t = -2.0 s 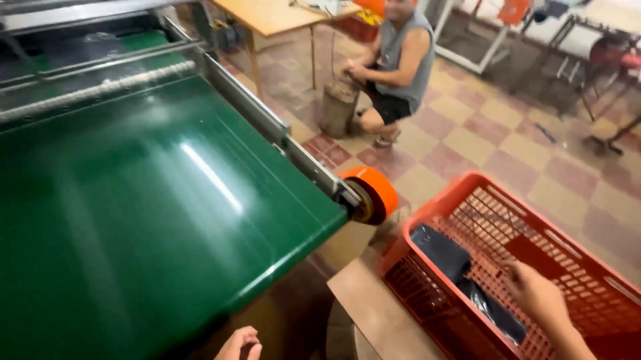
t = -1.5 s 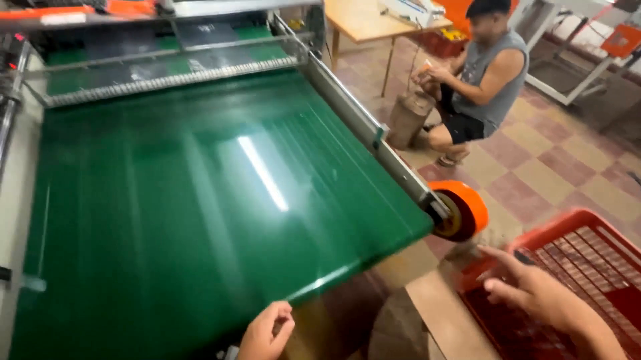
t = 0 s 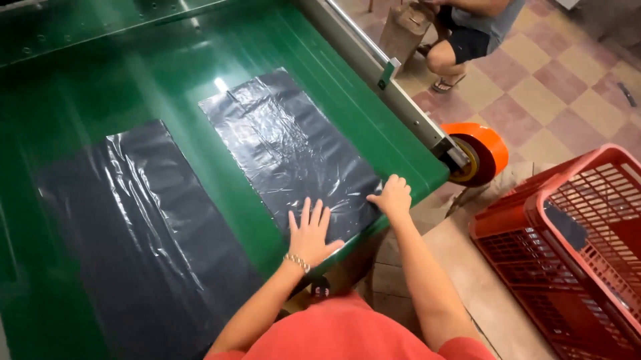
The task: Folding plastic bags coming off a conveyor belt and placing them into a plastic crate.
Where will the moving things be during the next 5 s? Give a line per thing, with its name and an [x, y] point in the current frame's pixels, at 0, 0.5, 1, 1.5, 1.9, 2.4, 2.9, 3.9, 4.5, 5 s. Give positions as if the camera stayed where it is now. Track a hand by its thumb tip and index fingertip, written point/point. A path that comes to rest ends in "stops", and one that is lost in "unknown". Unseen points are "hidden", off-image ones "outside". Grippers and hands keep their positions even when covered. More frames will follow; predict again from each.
black plastic bag: [292, 160] [291, 155] [300, 182] [290, 171] [289, 177] [287, 180] [290, 185] [292, 191] [311, 198] [313, 192]
left hand: [343, 244]/[327, 212] [334, 250]/[323, 233] [300, 272]/[299, 263] [241, 147]/[231, 143] [234, 151]/[221, 149] [266, 159]/[269, 158] [213, 185]/[246, 179] [279, 230]/[260, 199] [269, 173]/[294, 200] [286, 222]/[266, 214]
right hand: [367, 199]/[391, 184] [374, 173]/[378, 164] [400, 194]/[390, 196] [324, 130]/[330, 127] [320, 131]/[327, 131] [306, 137]/[309, 125] [340, 174]/[335, 170] [320, 175]/[330, 146] [329, 220]/[326, 224] [339, 209]/[343, 202]

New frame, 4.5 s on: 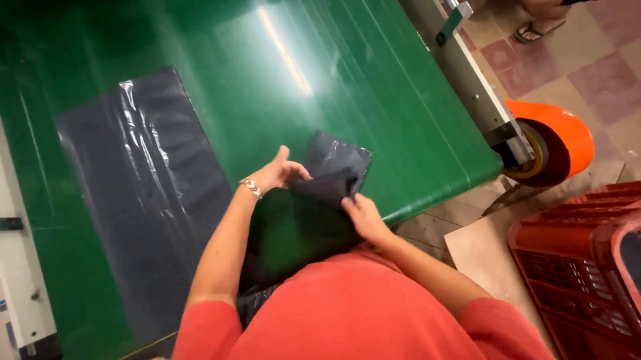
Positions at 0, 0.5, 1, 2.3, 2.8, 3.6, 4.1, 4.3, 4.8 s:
black plastic bag: [330, 175] [335, 171] [344, 164] stops
black plastic bag: [145, 200] [145, 200] [128, 217] [129, 219] [163, 175] [143, 198] [158, 206] [139, 206] [166, 226]
left hand: [284, 146]/[310, 177] [295, 206]/[275, 193] [252, 287]/[227, 263] [106, 264]/[103, 262] [97, 155]/[93, 155] [72, 197]/[124, 181] [120, 226]/[100, 215] [154, 250]/[134, 235] [185, 233]/[191, 233]
right hand: [346, 201]/[343, 205] [356, 197]/[362, 190] [243, 254]/[230, 232] [238, 220]/[241, 214] [198, 135]/[203, 108] [176, 162]/[160, 158] [229, 190]/[216, 192] [215, 197]/[201, 191] [188, 265]/[178, 265]

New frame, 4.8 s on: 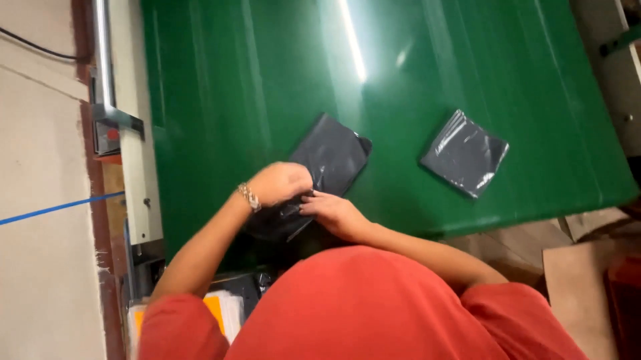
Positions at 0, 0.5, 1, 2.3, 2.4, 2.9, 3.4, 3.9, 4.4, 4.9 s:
black plastic bag: [464, 154] [464, 154] [464, 154] [627, 211] outside outside hidden hidden hidden hidden
black plastic bag: [319, 170] [336, 158] [444, 156] outside outside outside outside outside outside outside
left hand: [316, 182]/[313, 184] [320, 149]/[304, 139] [426, 142]/[406, 137] outside [607, 188]/[615, 162] [548, 175]/[547, 160] [547, 184]/[548, 170] [507, 196]/[507, 183] [449, 205]/[446, 207] [373, 216]/[374, 219]
right hand: [313, 215]/[301, 212] [347, 177]/[344, 170] [469, 164]/[505, 151] outside outside outside outside outside outside outside/[571, 76]

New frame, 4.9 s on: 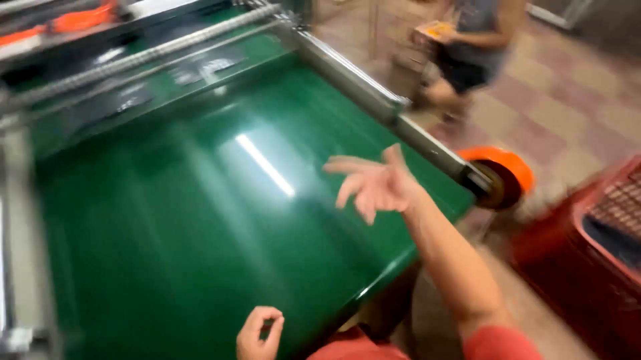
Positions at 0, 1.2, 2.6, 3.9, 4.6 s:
black plastic bag: hidden hidden [298, 162] [334, 211] [322, 208]
left hand: [278, 316]/[280, 318] [212, 321]/[233, 281] [351, 264]/[338, 242] [331, 290]/[331, 280] [270, 196]/[262, 198]
right hand: [393, 146]/[328, 165] [400, 146]/[366, 153] [370, 199]/[386, 179] [423, 222]/[410, 216] [336, 165]/[341, 150]

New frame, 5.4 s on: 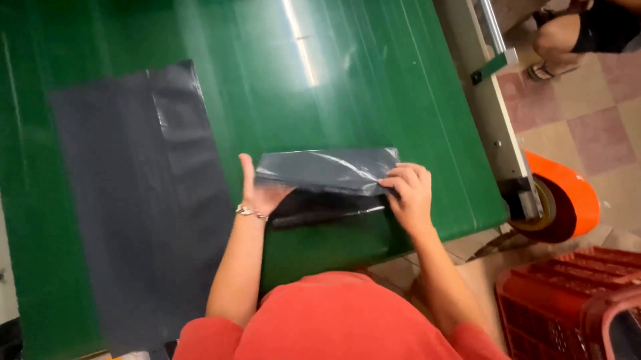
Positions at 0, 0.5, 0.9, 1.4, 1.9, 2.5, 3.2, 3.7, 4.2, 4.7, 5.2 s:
black plastic bag: [329, 180] [335, 185] [336, 186] [344, 195] [364, 190] [370, 187] stops
black plastic bag: [140, 200] [140, 200] [140, 200] [140, 200] [140, 200] [160, 198] [149, 203] [176, 202] [199, 166] [189, 166] [193, 192]
left hand: [244, 155]/[282, 157] [283, 186]/[265, 164] [331, 210]/[312, 172] [322, 245]/[317, 234] [343, 179]/[329, 182] [212, 326]/[206, 290] [103, 346]/[102, 332] [85, 270]/[80, 265] [102, 143]/[83, 135] [194, 193]/[169, 162] [86, 189]/[100, 187]
right hand: [386, 187]/[381, 183] [383, 212]/[385, 197] [324, 191]/[336, 155] [321, 242]/[317, 226] [378, 204]/[376, 206] [251, 319]/[223, 285] [221, 313]/[217, 299] [237, 234]/[244, 236] [203, 111]/[215, 102] [197, 113]/[200, 97] [216, 207]/[208, 212]

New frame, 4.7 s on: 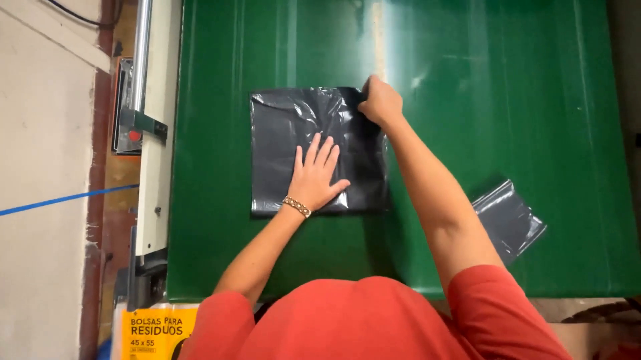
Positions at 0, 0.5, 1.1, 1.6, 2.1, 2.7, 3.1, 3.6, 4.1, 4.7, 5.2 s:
black plastic bag: [507, 220] [507, 220] [507, 220] [507, 220] [507, 220] [507, 220] [507, 220] [493, 221] [503, 217] [578, 279] outside
black plastic bag: [319, 152] [325, 187] [323, 189] [329, 204] [355, 202] [397, 215] [534, 238] [535, 237] [547, 231] [617, 299] outside
left hand: [351, 183]/[337, 147] [258, 152]/[266, 153] [324, 198]/[309, 161] [296, 246]/[285, 242] [313, 179]/[310, 191] [377, 203]/[366, 197] [499, 202]/[483, 197] [502, 203]/[485, 199] [510, 221]/[509, 192] [620, 301]/[635, 293] [607, 290]/[620, 282]
right hand: [361, 107]/[368, 92] [375, 203]/[373, 206] [315, 198]/[327, 160] [308, 241]/[298, 211] [361, 227]/[355, 229] [399, 233]/[413, 218] [525, 244]/[573, 244] [518, 244]/[563, 239] [487, 251]/[520, 233] [616, 304]/outside outside

